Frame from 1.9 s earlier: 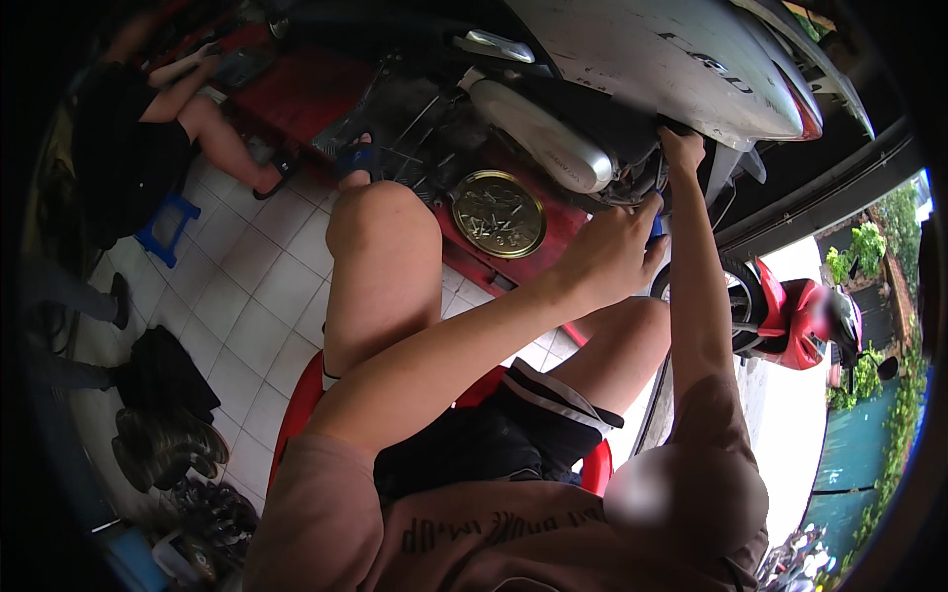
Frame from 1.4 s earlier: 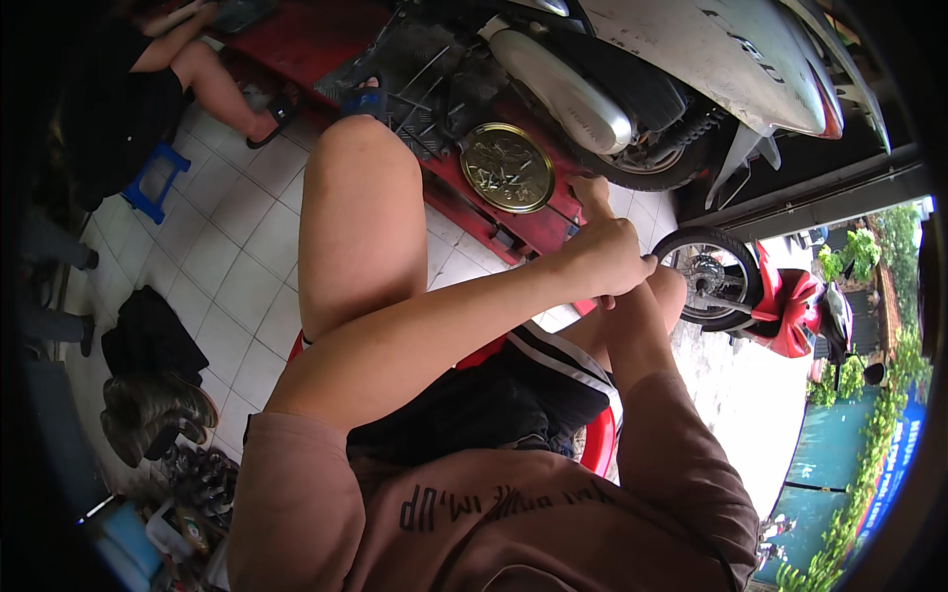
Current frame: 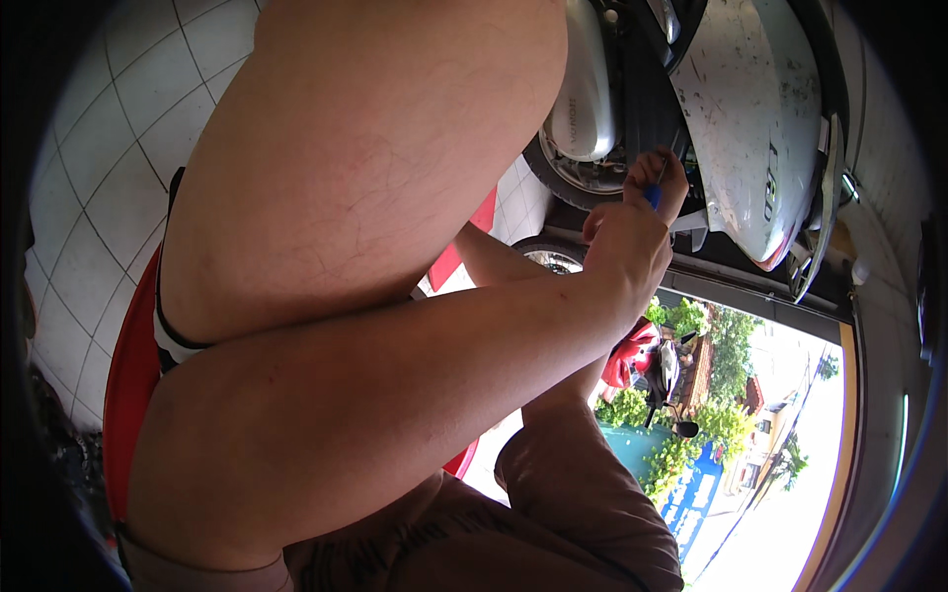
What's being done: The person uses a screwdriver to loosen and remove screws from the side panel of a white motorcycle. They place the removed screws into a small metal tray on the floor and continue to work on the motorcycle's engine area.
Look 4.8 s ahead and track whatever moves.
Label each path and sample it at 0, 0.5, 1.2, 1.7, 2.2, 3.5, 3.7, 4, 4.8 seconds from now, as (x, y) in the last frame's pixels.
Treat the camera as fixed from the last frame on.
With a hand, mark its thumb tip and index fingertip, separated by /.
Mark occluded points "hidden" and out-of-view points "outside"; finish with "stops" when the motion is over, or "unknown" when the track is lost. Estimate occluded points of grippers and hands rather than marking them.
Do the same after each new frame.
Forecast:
blue-handled screwdriver: (653, 191) (605, 218) (464, 203) (532, 210) (546, 237) (615, 150) (622, 153) (620, 145) (608, 156)
small dark screw: hidden hidden hidden hidden hidden (670, 48) (678, 68) (674, 52) (681, 59)
left hand: (585, 287)/(585, 271) (572, 293)/(570, 275) (501, 281)/(499, 273) (396, 236)/(400, 216) (414, 103)/(411, 95) (658, 60)/(648, 57) (686, 70)/(674, 66) (679, 57)/(670, 59) (680, 60)/(678, 64)
right hand: (671, 147)/(661, 147) (614, 166)/(603, 174) (472, 224)/(462, 208) (538, 233)/(526, 215) (555, 249)/(537, 219) (597, 197)/(593, 189) (597, 194)/(593, 185) (595, 193)/(590, 182) (583, 191)/(571, 182)

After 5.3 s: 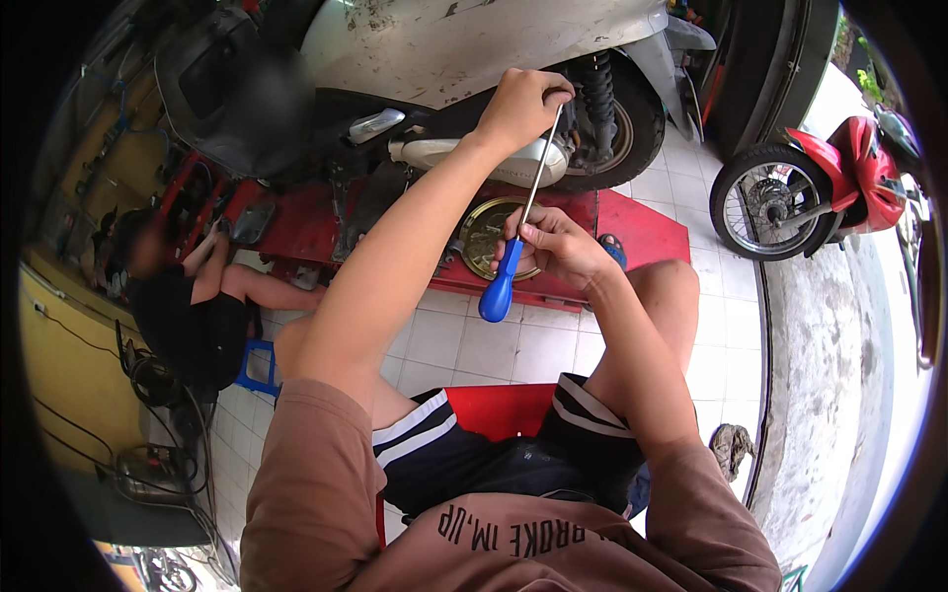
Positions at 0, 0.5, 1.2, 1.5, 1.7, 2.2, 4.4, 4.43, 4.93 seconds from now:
blue-handled screwdriver: (524, 219) (553, 185) (553, 180) (557, 176) (546, 165) (528, 155) (531, 150) stops
left hand: (558, 88)/(561, 85) (562, 88)/(557, 83) (562, 86)/(556, 79) (551, 101)/(548, 99) (515, 146)/(526, 177) (524, 220)/(501, 229) (533, 207)/(527, 176) (530, 203)/(526, 174) (534, 203)/(524, 211)
right hand: (521, 219)/(511, 230) (557, 171)/(546, 184) (555, 168)/(544, 184) (554, 159)/(543, 174) (551, 147)/(538, 161) (536, 137)/(522, 152) (554, 152)/(530, 152) (553, 151)/(530, 152) (556, 154)/(524, 143)

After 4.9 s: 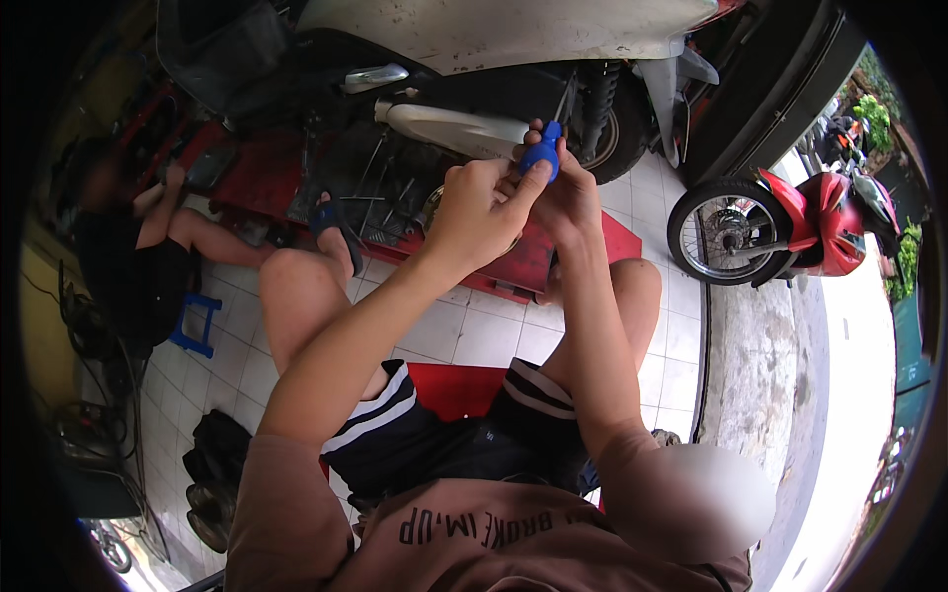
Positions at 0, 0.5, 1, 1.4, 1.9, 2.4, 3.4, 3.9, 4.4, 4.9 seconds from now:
left hand: (543, 182)/(529, 189) (546, 186)/(528, 161) (534, 178)/(517, 162) (533, 156)/(538, 192) (531, 167)/(517, 182) (561, 182)/(522, 199) (523, 189)/(502, 169) (564, 190)/(532, 191) (539, 190)/(542, 170) (560, 182)/(533, 146)
right hand: (568, 142)/(536, 125) (569, 132)/(547, 130) (561, 133)/(542, 139) (572, 134)/(542, 133) (549, 130)/(528, 139) (562, 132)/(532, 136) (549, 136)/(525, 144) (571, 132)/(549, 137) (568, 137)/(546, 138) (578, 126)/(550, 124)

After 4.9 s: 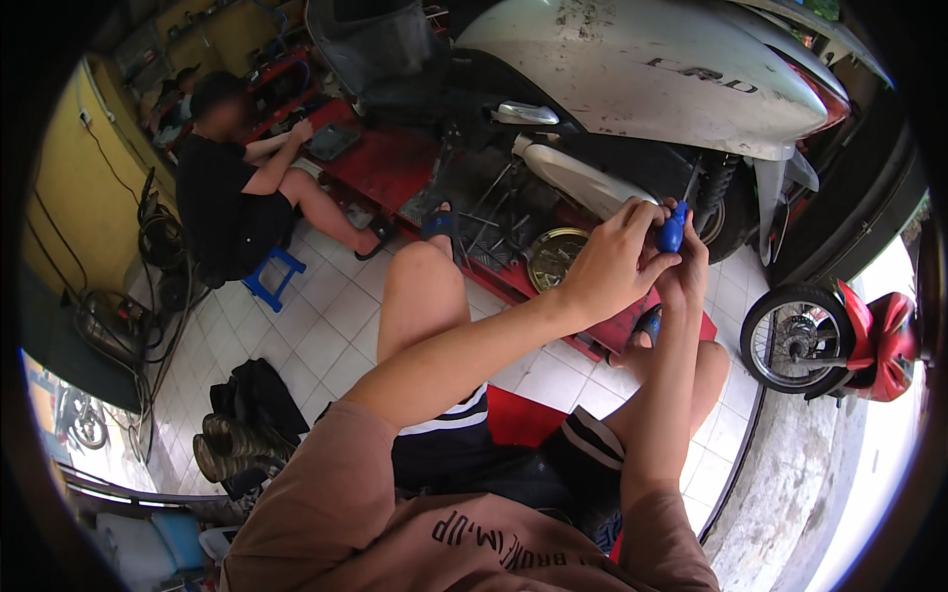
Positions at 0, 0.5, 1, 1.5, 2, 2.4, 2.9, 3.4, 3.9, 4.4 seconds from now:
left hand: (674, 257)/(660, 220) (668, 267)/(690, 241) (686, 256)/(663, 234) (676, 260)/(680, 231) (684, 263)/(667, 220) (670, 265)/(683, 237) (676, 261)/(663, 219) (682, 260)/(653, 228) (644, 247)/(665, 232) (650, 254)/(649, 232)
right hand: (695, 210)/(673, 203) (702, 211)/(684, 212) (701, 209)/(684, 199) (706, 222)/(686, 207) (700, 214)/(688, 199) (701, 213)/(685, 206) (692, 216)/(674, 202) (681, 216)/(664, 213) (672, 204)/(654, 206) (678, 206)/(657, 205)

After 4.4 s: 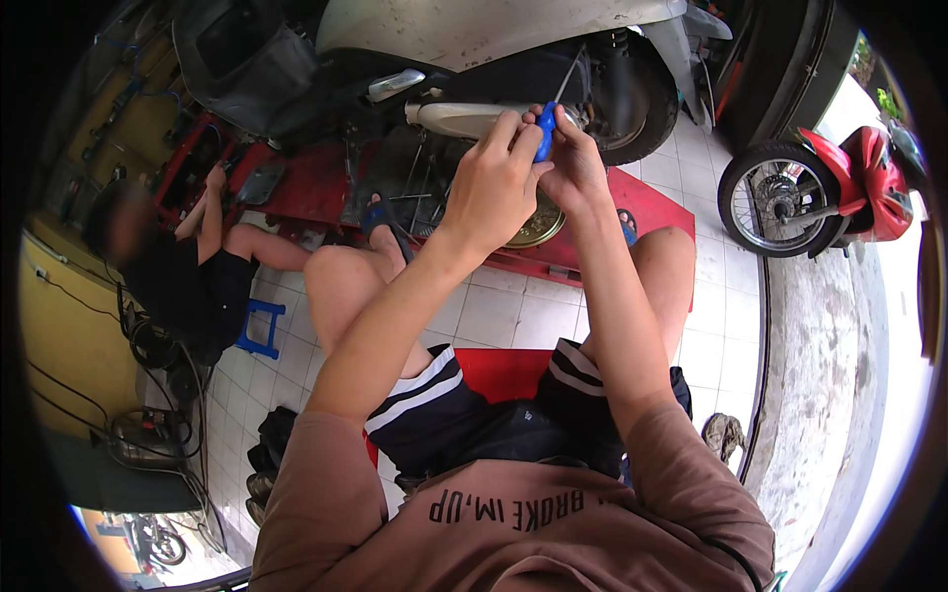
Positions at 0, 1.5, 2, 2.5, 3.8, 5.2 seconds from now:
blue-handled screwdriver: (552, 108) (550, 138) (533, 120) (599, 182) (537, 171) (593, 208)
small dark screw: hidden hidden hidden hidden (444, 118) (592, 118)
left hand: (546, 163)/(533, 142) (573, 163)/(545, 161) (541, 147)/(525, 146) (484, 226)/(477, 221) (439, 115)/(449, 115) (595, 120)/(590, 111)
right hand: (564, 104)/(541, 112) (561, 95)/(564, 121) (564, 103)/(552, 111) (592, 192)/(598, 186) (561, 186)/(562, 172) (592, 220)/(602, 219)

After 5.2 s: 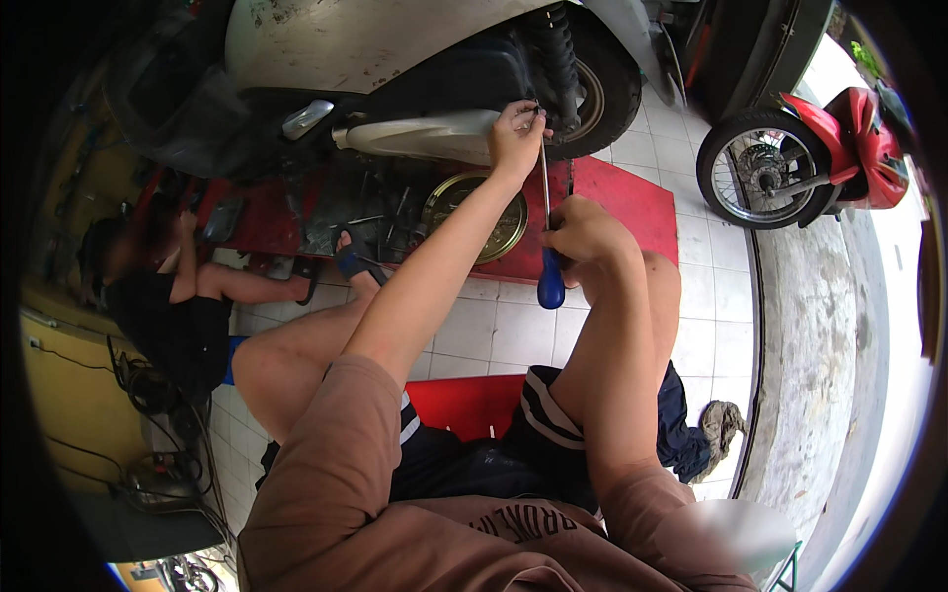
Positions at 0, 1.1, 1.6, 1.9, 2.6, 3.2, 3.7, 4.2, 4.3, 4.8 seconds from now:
blue-handled screwdriver: (548, 222) (523, 209) (512, 192) (526, 190) (517, 202) (517, 201) (519, 196) (523, 205) (521, 204) (511, 200)
left hand: (543, 115)/(537, 104) (515, 161)/(532, 176) (514, 218)/(518, 247) (529, 258)/(511, 207) (515, 268)/(497, 263) (514, 262)/(497, 253) (536, 265)/(503, 263) (520, 268)/(499, 255) (527, 268)/(505, 266) (514, 263)/(485, 254)
right hand: (546, 241)/(559, 234) (521, 206)/(521, 206) (521, 183)/(501, 188) (531, 187)/(519, 198) (533, 189)/(525, 215) (530, 188)/(524, 210) (536, 187)/(516, 199) (526, 188)/(526, 217) (527, 188)/(522, 214) (509, 197)/(506, 218)

